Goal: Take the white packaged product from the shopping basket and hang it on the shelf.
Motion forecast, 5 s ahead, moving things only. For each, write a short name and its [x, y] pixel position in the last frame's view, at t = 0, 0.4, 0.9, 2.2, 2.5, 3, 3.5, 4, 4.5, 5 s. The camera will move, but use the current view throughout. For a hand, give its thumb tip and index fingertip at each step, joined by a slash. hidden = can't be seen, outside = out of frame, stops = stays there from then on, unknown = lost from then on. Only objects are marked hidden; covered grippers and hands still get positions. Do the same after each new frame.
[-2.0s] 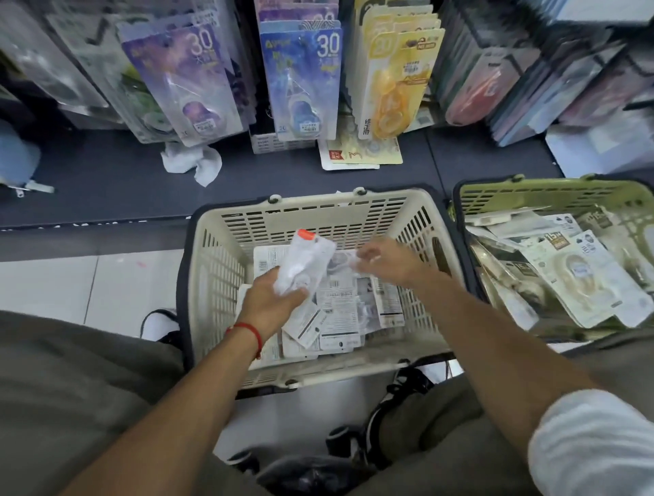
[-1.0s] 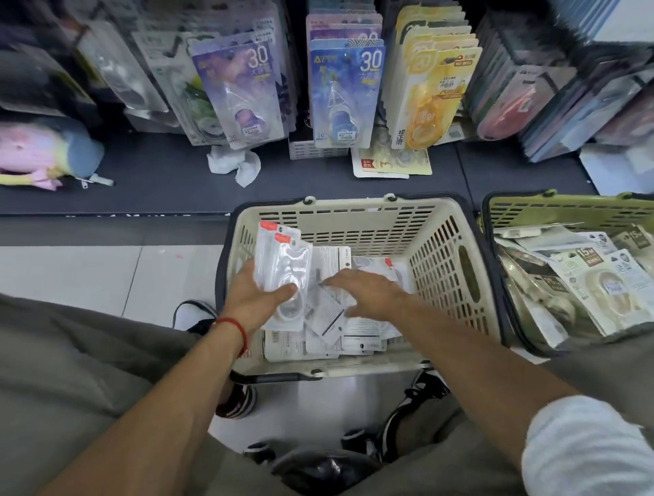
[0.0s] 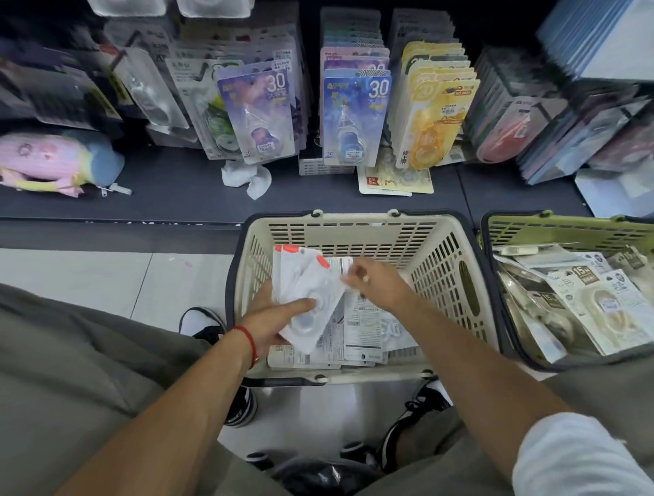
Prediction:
white correction tape pack: [279, 273] [264, 275] [257, 271] outside outside outside outside outside outside outside
white correction tape pack: [293, 268] [282, 270] [276, 263] outside outside outside outside outside outside outside
white correction tape pack: [315, 302] [303, 305] [299, 297] outside outside outside outside outside hidden hidden
white correction tape pack: hidden [360, 324] [361, 322] outside outside outside hidden hidden hidden hidden
left hand: [316, 305]/[299, 281] [307, 305]/[290, 281] [302, 298]/[280, 273] outside outside outside outside outside outside outside
right hand: [340, 277]/[349, 277] [369, 365]/[357, 302] [372, 347]/[356, 304] outside outside outside/[258, 15] outside outside outside outside

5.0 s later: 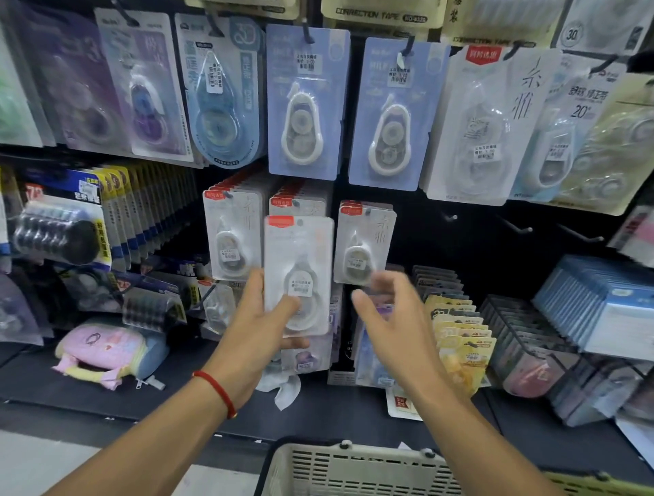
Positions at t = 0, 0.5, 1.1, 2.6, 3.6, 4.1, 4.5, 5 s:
white correction tape pack: [298, 274] [363, 258] [363, 232] hidden hidden hidden hidden hidden
left hand: [298, 297]/[295, 270] [325, 314]/[321, 268] [307, 314]/[310, 262] outside outside outside outside outside
right hand: [356, 290]/[369, 275] [371, 283]/[375, 271] [349, 285]/[344, 246] outside outside outside outside outside

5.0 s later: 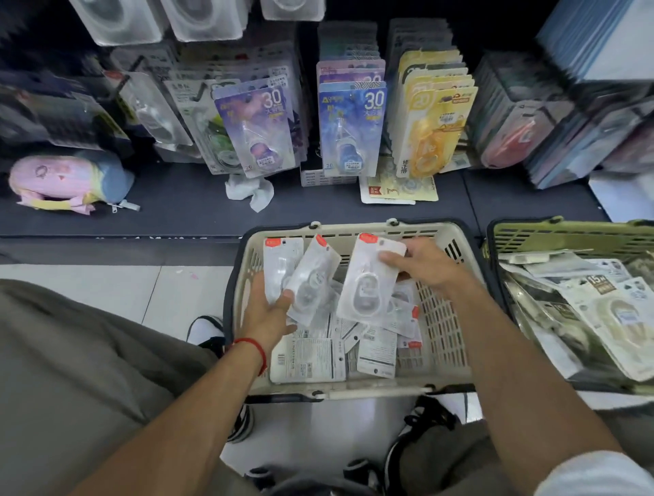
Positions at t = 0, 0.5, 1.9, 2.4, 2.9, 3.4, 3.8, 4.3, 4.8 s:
white correction tape pack: [281, 266] [281, 282] [263, 207] outside outside outside outside outside outside
white correction tape pack: [312, 279] hidden [281, 205] outside outside outside outside outside outside
white correction tape pack: [370, 279] [318, 291] hidden hidden outside outside outside outside outside
white correction tape pack: hidden hidden [291, 194] outside outside hidden hidden hidden hidden
left hand: [289, 289]/[283, 267] [323, 311]/[298, 283] [304, 252]/[291, 209] [232, 59]/outside [176, 6]/outside outside outside outside outside
right hand: [379, 254]/[377, 255] [317, 256]/[324, 250] [307, 162]/[312, 149] [275, 19]/[279, 19] outside outside outside outside outside

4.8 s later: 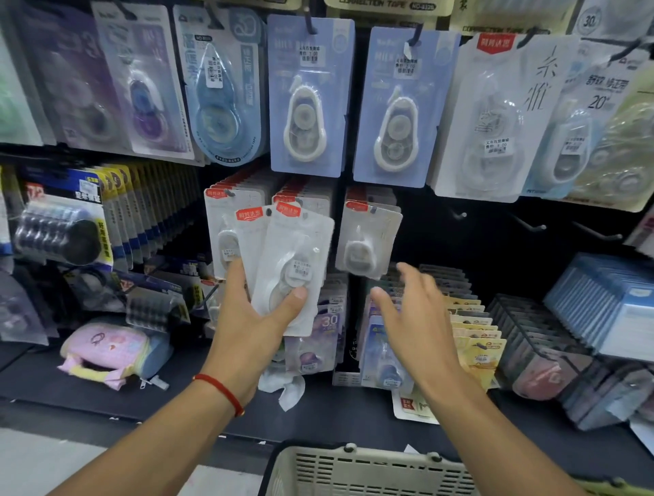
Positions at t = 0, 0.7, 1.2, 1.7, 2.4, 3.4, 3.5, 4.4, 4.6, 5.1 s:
white correction tape pack: [250, 245] [292, 271] [291, 265] [368, 265] [368, 250] [366, 219] stops
white correction tape pack: [293, 266] [370, 259] [369, 254] hidden hidden hidden hidden hidden hidden hidden
left hand: [305, 290]/[275, 248] [307, 294]/[290, 259] [296, 295]/[286, 260] [330, 317]/[328, 266] [317, 313]/[326, 272] [293, 317]/[307, 260] [293, 328]/[312, 280] outside outside outside
right hand: [375, 285]/[394, 263] [388, 271]/[392, 269] [379, 277]/[391, 279] [378, 269]/[377, 268] [380, 294]/[401, 268] [370, 276]/[360, 245] [372, 295]/[363, 273] outside outside outside

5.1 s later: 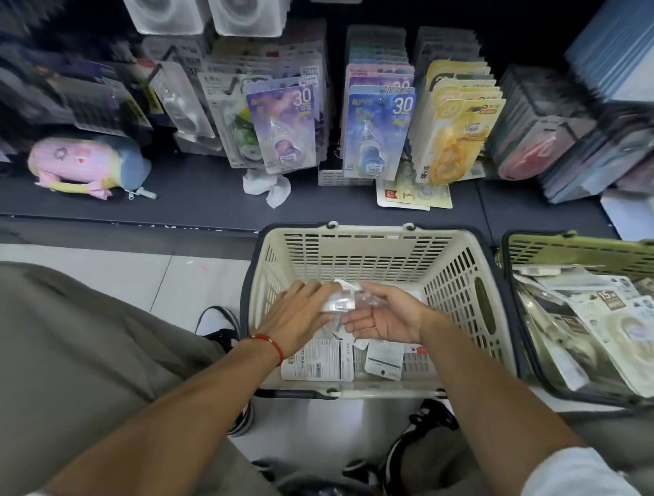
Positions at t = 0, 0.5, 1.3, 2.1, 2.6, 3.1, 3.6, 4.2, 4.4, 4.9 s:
white correction tape pack: [345, 301] [303, 309] [301, 295] [286, 294] [290, 264] [246, 166] outside outside outside outside
white correction tape pack: hidden [289, 282] hidden hidden hidden [273, 163] outside outside outside outside
white correction tape pack: hidden [345, 307] [361, 301] [310, 309] [317, 270] [288, 169] outside outside outside outside
white correction tape pack: [384, 358] [384, 358] [384, 358] [396, 353] [361, 242] [311, 160] outside outside outside hidden
left hand: [335, 315]/[339, 284] [310, 313]/[297, 291] [308, 300]/[299, 273] [319, 316]/[295, 294] [331, 277]/[294, 257] [317, 189]/[277, 165] outside outside outside outside
right hand: [358, 285]/[343, 310] [365, 329]/[346, 301] [364, 255]/[386, 276] [395, 332]/[389, 313] [373, 258]/[379, 243] [323, 175]/[340, 149] outside outside outside/[285, 10] outside

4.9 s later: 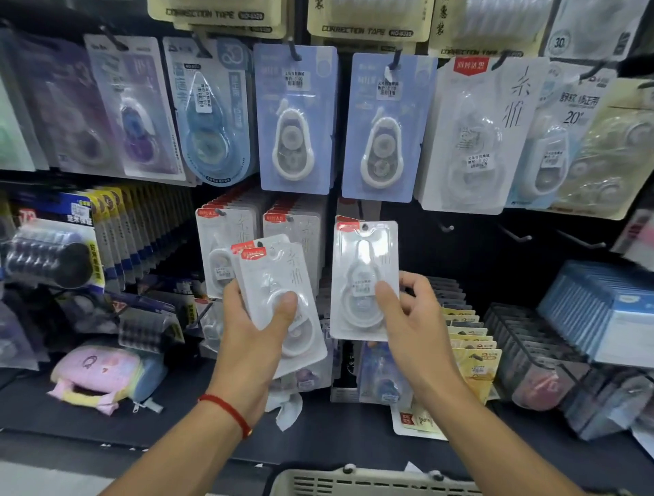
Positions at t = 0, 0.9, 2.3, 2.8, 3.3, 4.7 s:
white correction tape pack: [243, 261] [259, 282] [357, 278] [360, 276] [357, 242] hidden
white correction tape pack: [283, 307] [303, 311] hidden hidden hidden hidden
white correction tape pack: [365, 279] [359, 254] hidden hidden hidden hidden
left hand: [292, 292]/[267, 270] [319, 305]/[279, 275] [329, 337]/[313, 278] [326, 331]/[323, 281] [304, 332]/[303, 275] outside
right hand: [379, 280]/[382, 276] [323, 329]/[324, 324] [366, 288]/[366, 284] [368, 284]/[378, 271] [352, 304]/[341, 269] outside

